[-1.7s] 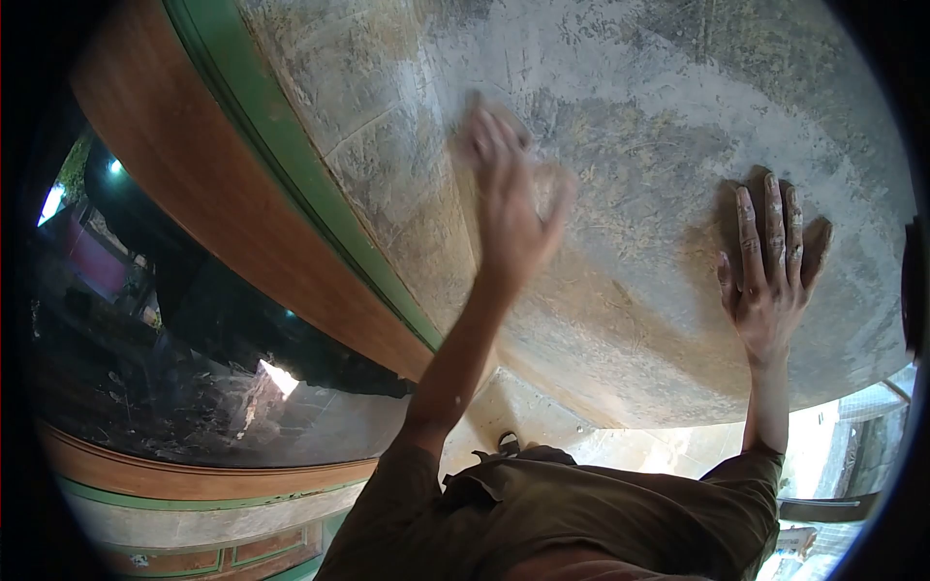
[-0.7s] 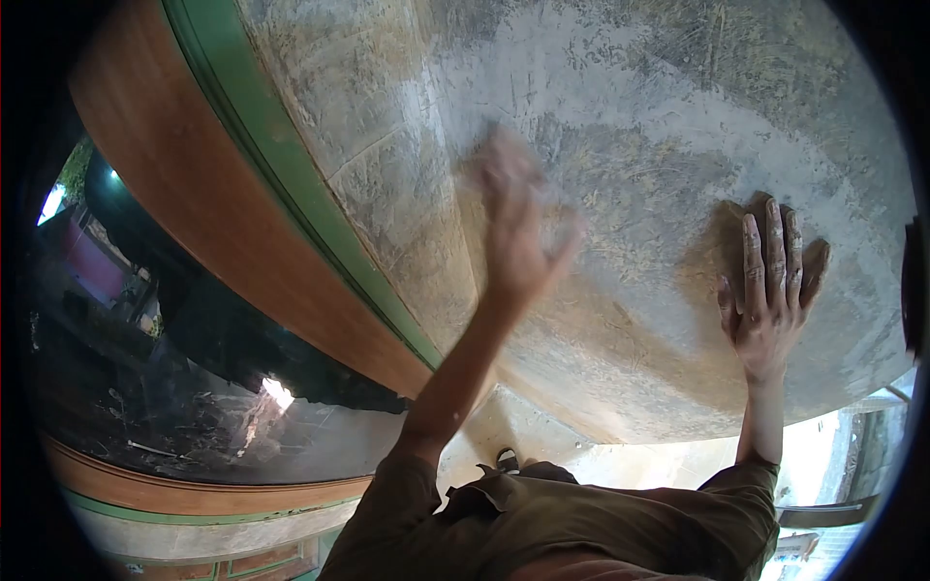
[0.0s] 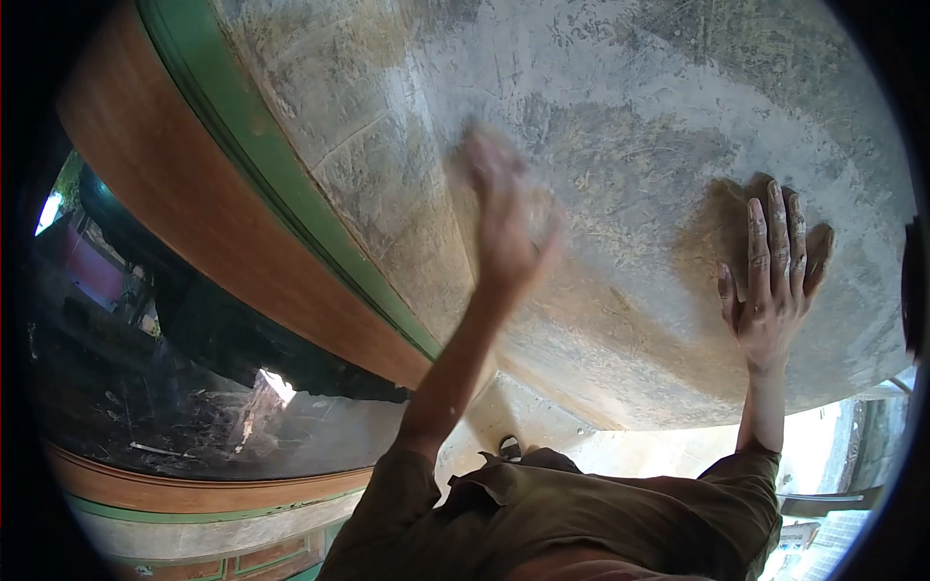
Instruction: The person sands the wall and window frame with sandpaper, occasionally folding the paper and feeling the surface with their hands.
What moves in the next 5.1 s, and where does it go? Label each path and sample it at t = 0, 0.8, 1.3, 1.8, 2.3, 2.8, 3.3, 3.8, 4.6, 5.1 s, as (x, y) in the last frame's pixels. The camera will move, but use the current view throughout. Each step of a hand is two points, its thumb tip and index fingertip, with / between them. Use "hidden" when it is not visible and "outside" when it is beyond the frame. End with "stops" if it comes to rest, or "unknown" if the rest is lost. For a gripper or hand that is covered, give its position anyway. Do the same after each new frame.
folded brown sandpaper: (487, 157) (446, 126) (444, 119) (453, 160) (478, 195) (504, 164) (530, 177) (495, 150) (438, 134) (436, 120)
left hand: (558, 210)/(510, 150) (550, 168)/(461, 126) (546, 173)/(459, 118) (546, 203)/(457, 151) (560, 237)/(478, 184) (581, 244)/(514, 164) (586, 228)/(531, 163) (575, 206)/(520, 147) (532, 177)/(471, 133) (536, 159)/(457, 118)

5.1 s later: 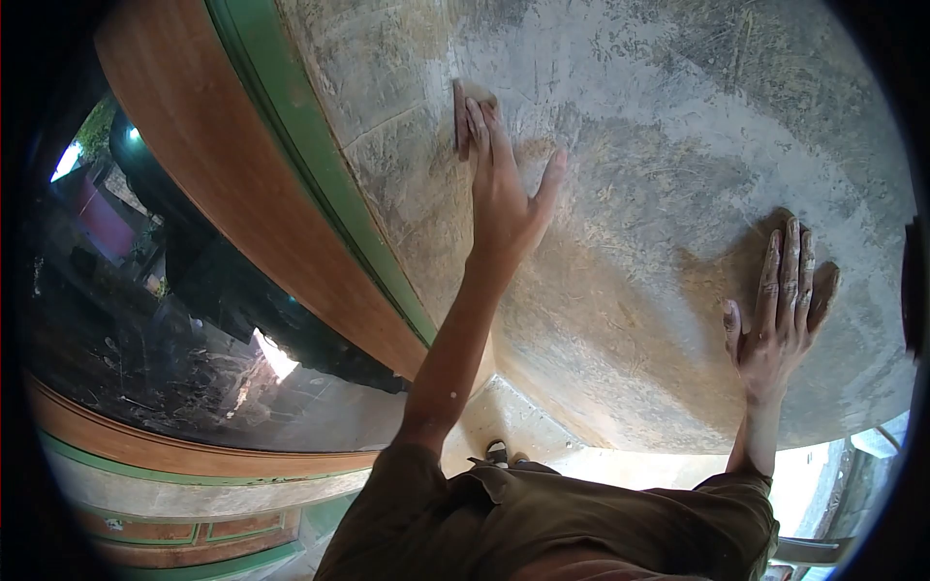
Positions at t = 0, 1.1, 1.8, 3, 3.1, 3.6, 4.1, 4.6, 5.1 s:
folded brown sandpaper: (471, 116) (528, 140) (533, 179) (548, 177) (572, 212) (472, 133) (599, 259) (585, 340) (631, 422)
left hand: (563, 167)/(491, 117) (604, 226)/(550, 146) (598, 234)/(541, 171) (603, 232)/(562, 171) (607, 265)/(585, 201) (558, 193)/(523, 141) (595, 282)/(598, 271) (578, 354)/(579, 341) (624, 424)/(624, 400)

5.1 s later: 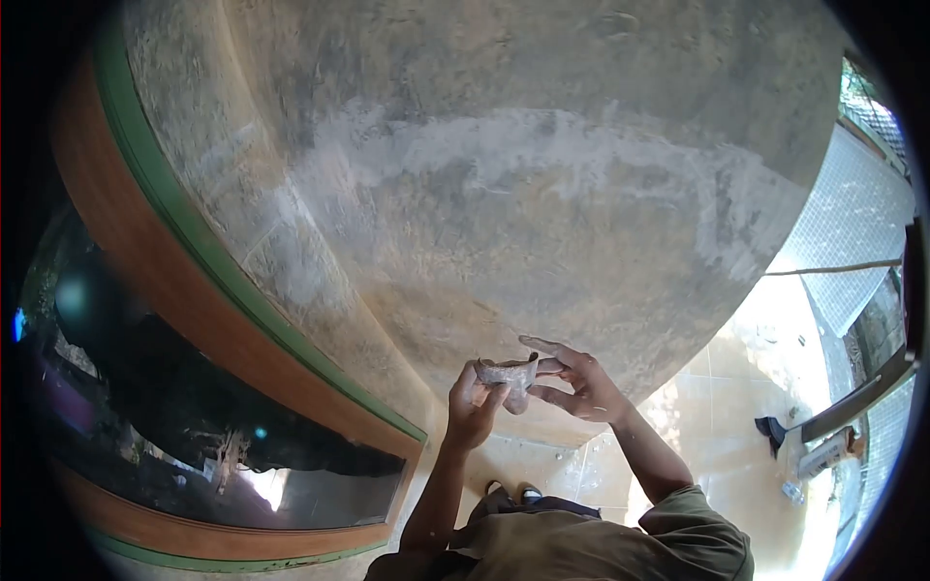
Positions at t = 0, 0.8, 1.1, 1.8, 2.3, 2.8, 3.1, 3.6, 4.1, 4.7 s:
folded brown sandpaper: (507, 378) (615, 405) (652, 405) (663, 387) (749, 288) (721, 283) (701, 267) (694, 265) (699, 259) (695, 248)
left hand: (505, 382)/(497, 366) (623, 427)/(606, 399) (653, 430)/(635, 394) (632, 396)/(628, 353) (587, 266)/(587, 225) (586, 271)/(585, 227) (585, 270)/(583, 226) stops
right hand: (533, 395)/(524, 339) (633, 437)/(642, 379) (654, 438)/(664, 368) (657, 407)/(694, 366) (734, 298)/(763, 276) (720, 301)/(733, 276) (701, 297)/(713, 264) (692, 294)/(700, 263) (700, 293)/(705, 261) (695, 287)/(699, 254)

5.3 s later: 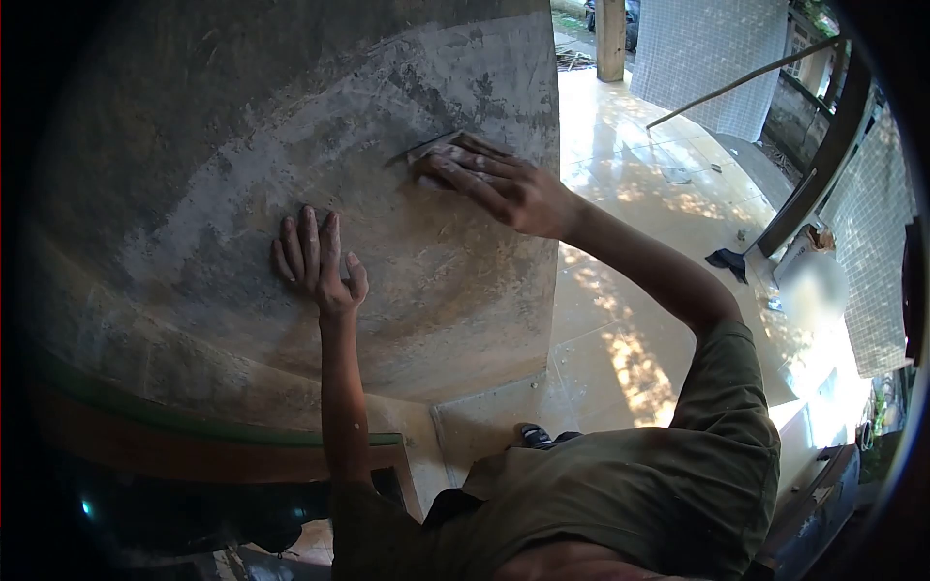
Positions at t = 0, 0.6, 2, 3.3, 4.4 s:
folded brown sandpaper: (442, 157) (372, 169) (400, 238) (551, 118) (532, 86)
left hand: (346, 252)/(327, 211) (321, 254)/(286, 217) (313, 253)/(281, 217) (430, 183)/(422, 131) (429, 183)/(421, 132)
right hand: (469, 195)/(441, 165) (417, 194)/(377, 175) (439, 252)/(402, 230) (489, 184)/(500, 117) (469, 167)/(480, 87)

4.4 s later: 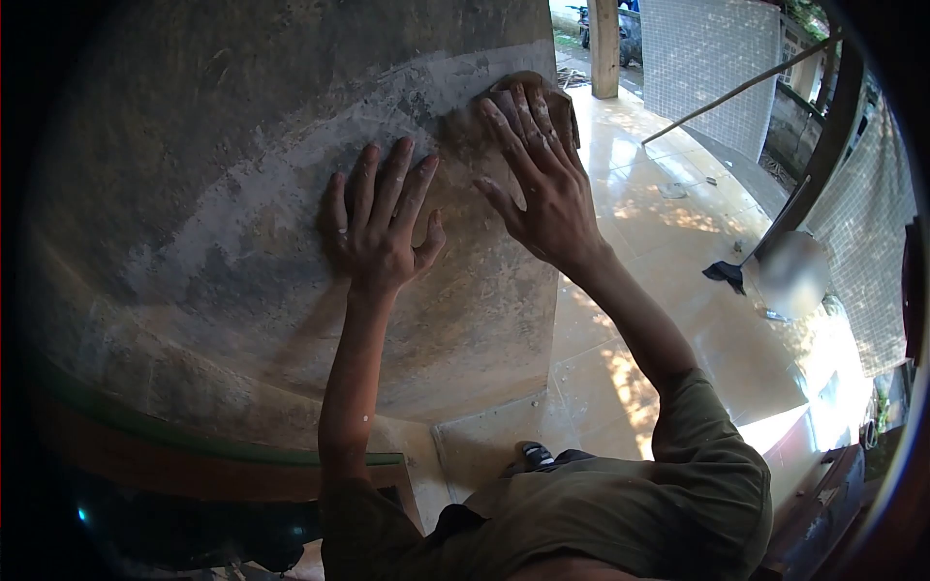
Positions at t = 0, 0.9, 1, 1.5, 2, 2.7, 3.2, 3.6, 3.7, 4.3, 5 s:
folded brown sandpaper: (535, 113) (444, 210) (451, 193) (496, 102) (521, 201) (537, 102) (529, 175) (538, 180) (550, 137) (557, 149) (621, 231)
left hand: (435, 209)/(427, 158) (347, 241)/(349, 196) (342, 242)/(343, 197) (313, 255)/(309, 230) (335, 252)/(338, 235) (339, 250)/(346, 232) (338, 249)/(345, 231) (337, 249)/(344, 232) (338, 249)/(346, 233) (393, 233)/(400, 216) (477, 160)/(452, 97)
right hand: (474, 193)/(486, 115) (415, 265)/(408, 196) unknown

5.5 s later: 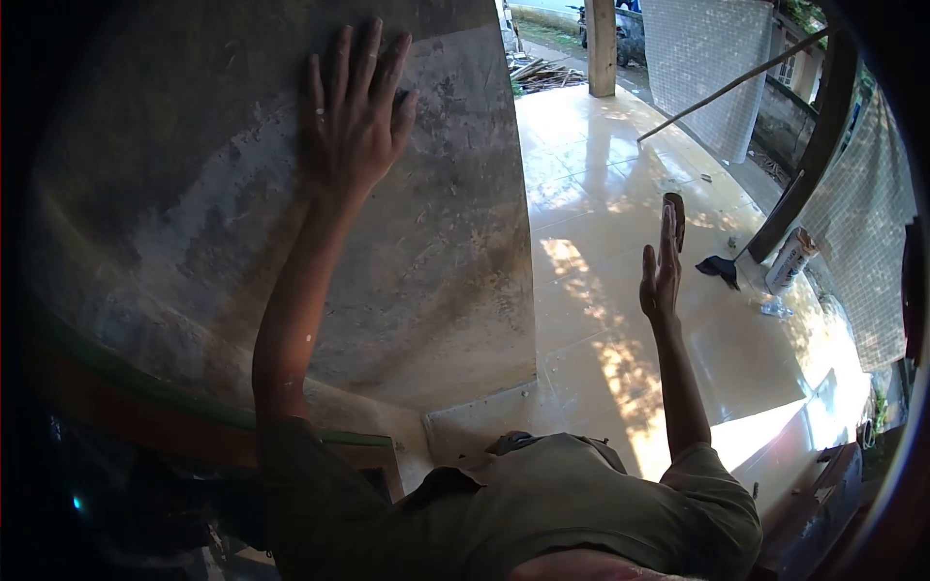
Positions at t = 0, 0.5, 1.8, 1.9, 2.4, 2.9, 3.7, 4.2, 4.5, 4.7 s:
folded brown sandpaper: (674, 221) (447, 286) (186, 204) (204, 179) (174, 216) (185, 215) (185, 221) (185, 214) (191, 202) (169, 237)
left hand: (439, 114)/(437, 58) (461, 308)/(448, 257) (210, 220)/(194, 196) (221, 198)/(207, 176) (183, 243)/(180, 215) (183, 229)/(182, 217) (182, 223)/(179, 209) (180, 221)/(178, 205) (181, 221)/(178, 201) (175, 237)/(170, 219)
right hand: (645, 244)/(665, 207) (495, 281)/(455, 246) (338, 201)/(337, 176) (337, 200)/(337, 174) (374, 185)/(373, 163) (377, 184)/(373, 167) (381, 182)/(378, 171) stops

